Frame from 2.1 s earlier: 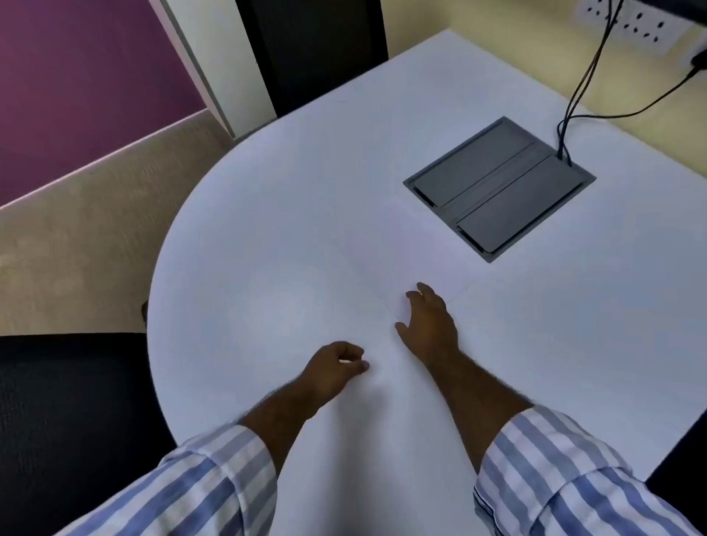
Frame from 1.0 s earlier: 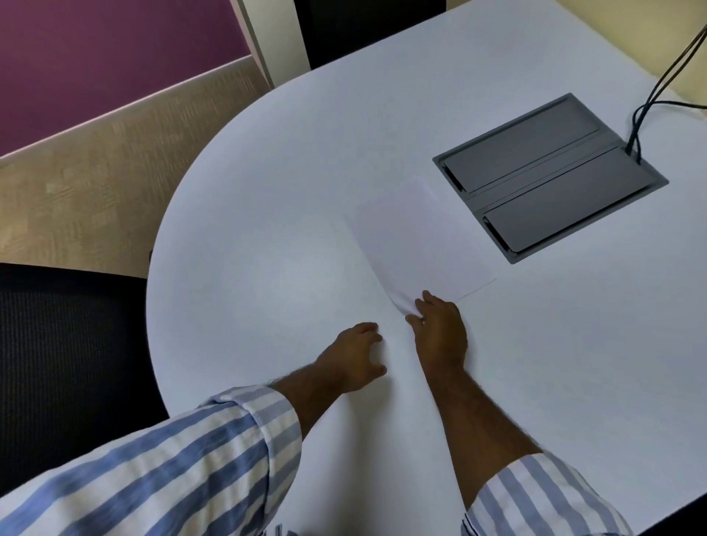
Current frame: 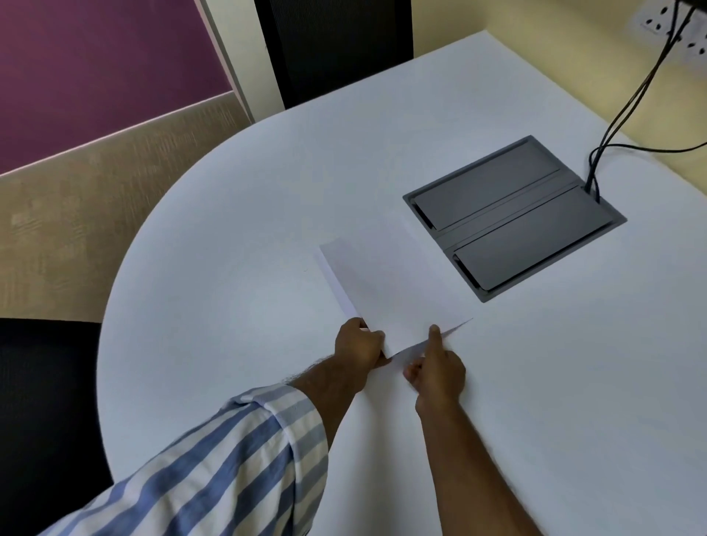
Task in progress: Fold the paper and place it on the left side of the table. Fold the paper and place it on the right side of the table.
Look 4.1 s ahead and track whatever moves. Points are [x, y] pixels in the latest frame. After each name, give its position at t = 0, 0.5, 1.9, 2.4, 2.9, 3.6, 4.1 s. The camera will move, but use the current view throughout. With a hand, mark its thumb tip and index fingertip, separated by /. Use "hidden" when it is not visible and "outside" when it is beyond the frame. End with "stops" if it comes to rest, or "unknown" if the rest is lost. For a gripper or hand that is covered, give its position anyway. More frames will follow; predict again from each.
white paper sheet: [395, 287] [389, 299] [193, 370] [204, 374] [219, 360] [230, 361] [230, 361]
left hand: [382, 339]/[378, 332] [359, 352]/[360, 344] [145, 409]/[138, 397] [145, 430]/[132, 387] [162, 458]/[172, 399] [147, 471]/[164, 403] [181, 462]/[189, 420]
right hand: [436, 329]/[419, 351] [438, 310]/[442, 304] [188, 439]/[192, 443] [195, 451]/[192, 476] [234, 421]/[253, 365] [235, 422]/[255, 369] [246, 466]/[278, 422]

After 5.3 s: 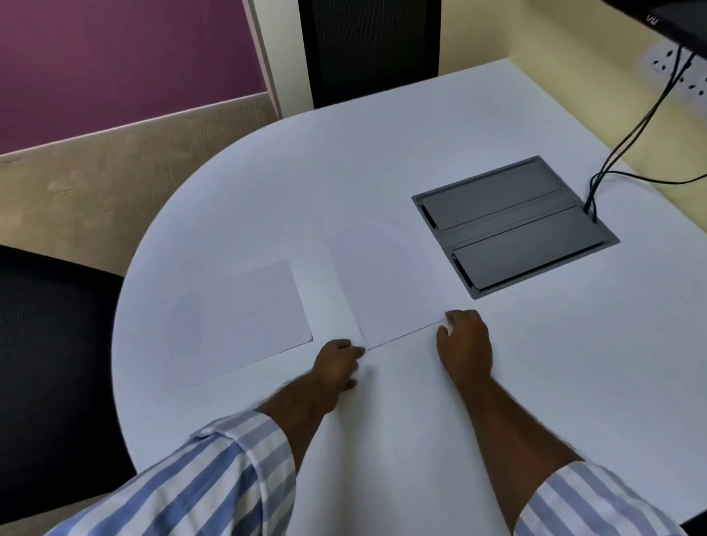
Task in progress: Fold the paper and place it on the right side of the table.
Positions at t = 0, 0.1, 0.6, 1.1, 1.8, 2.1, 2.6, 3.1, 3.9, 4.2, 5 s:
white paper sheet: [387, 280] [387, 280] [389, 272] [409, 266] [405, 292] [408, 293] [437, 364] [520, 419] [596, 424] [596, 420] [588, 405]
left hand: [362, 350]/[358, 347] [366, 344]/[367, 343] [379, 330]/[379, 330] [382, 311]/[384, 310] [369, 320]/[359, 325] [370, 368]/[370, 378] [404, 428]/[405, 423] [475, 465]/[474, 453] [573, 469]/[568, 449] [579, 478]/[564, 448] [563, 446]/[547, 391]
right hand: [444, 329]/[450, 318] [435, 325]/[452, 313] [423, 324]/[444, 314] [441, 307]/[459, 315] [438, 312]/[445, 310] [466, 317]/[468, 312] [543, 443]/[537, 427] [623, 499]/[614, 489] [672, 456]/[671, 448] [666, 443]/[666, 433] [641, 442]/[656, 415]

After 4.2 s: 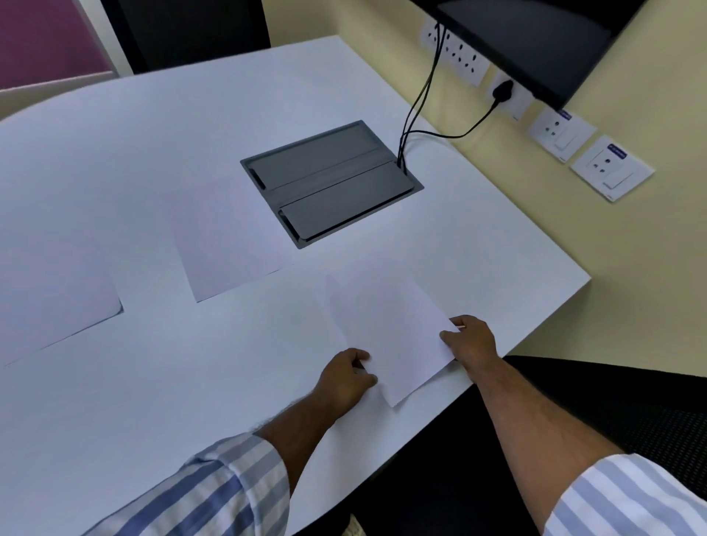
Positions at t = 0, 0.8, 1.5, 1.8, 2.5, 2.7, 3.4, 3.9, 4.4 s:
left hand: [373, 378]/[368, 359] [370, 358]/[358, 316] [365, 360]/[355, 315] [338, 358]/[330, 316] [297, 412]/[300, 367] [299, 413]/[305, 368] [300, 409]/[309, 365] [283, 424]/[283, 377] outside
right hand: [444, 336]/[445, 329] [430, 341]/[443, 318] [431, 342]/[445, 320] [431, 341]/[445, 320] [369, 381]/[399, 351] [370, 377]/[396, 353] [368, 375]/[399, 352] [330, 399]/[371, 363] outside/[213, 475]

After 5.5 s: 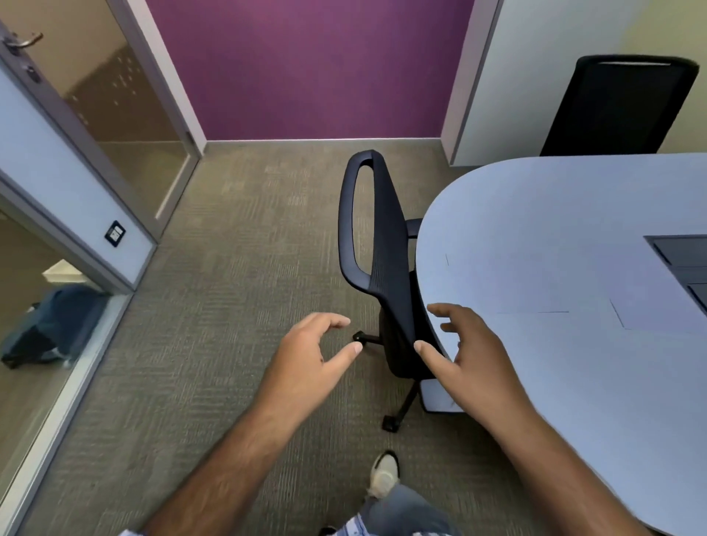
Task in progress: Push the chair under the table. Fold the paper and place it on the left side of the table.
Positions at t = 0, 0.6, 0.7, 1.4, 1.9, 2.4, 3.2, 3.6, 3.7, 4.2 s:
left hand: [357, 338]/[350, 317] [329, 193]/[325, 180] [336, 180]/[334, 168] [362, 130]/[368, 123] [420, 136]/[426, 133] [477, 133]/[480, 132] [551, 127]/[556, 130] [587, 153]/[593, 155] [599, 165]/[605, 167] [624, 235]/[638, 239]
right hand: [419, 337]/[430, 301] [394, 217]/[408, 195] [393, 204]/[409, 184] [392, 157]/[415, 159] [448, 179]/[464, 188] [482, 172]/[493, 182] [527, 158]/[531, 167] [566, 194]/[568, 204] [580, 208]/[582, 218] [611, 275]/[622, 296]

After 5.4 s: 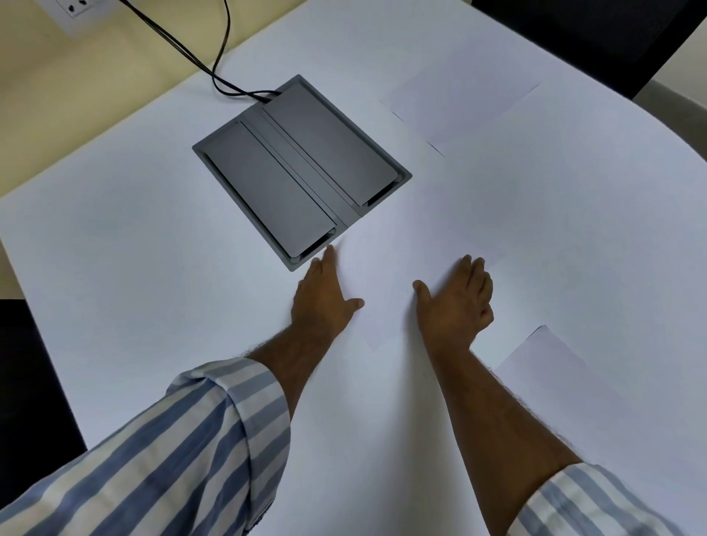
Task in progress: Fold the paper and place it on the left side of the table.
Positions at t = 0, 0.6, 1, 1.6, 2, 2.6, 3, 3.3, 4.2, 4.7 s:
white paper sheet: [411, 263] [404, 263] [403, 265] [378, 305] [218, 352] [110, 384] [132, 333] [147, 319] [140, 310] [140, 310]
left hand: [363, 299]/[328, 247] [353, 266]/[314, 273] [355, 295]/[350, 288] [311, 322]/[304, 309] [78, 377]/[79, 350] [17, 410]/[8, 398] [76, 404]/[58, 373] [93, 399]/[88, 358] [104, 386]/[80, 345] [109, 384]/[84, 344]
right hand: [421, 283]/[471, 261] [422, 282]/[468, 262] [464, 296]/[476, 297] [408, 302]/[415, 290] [282, 344]/[289, 322] [170, 394]/[173, 387] [188, 339]/[196, 329] [199, 320]/[210, 313] [201, 327]/[221, 302] [200, 324]/[220, 298]

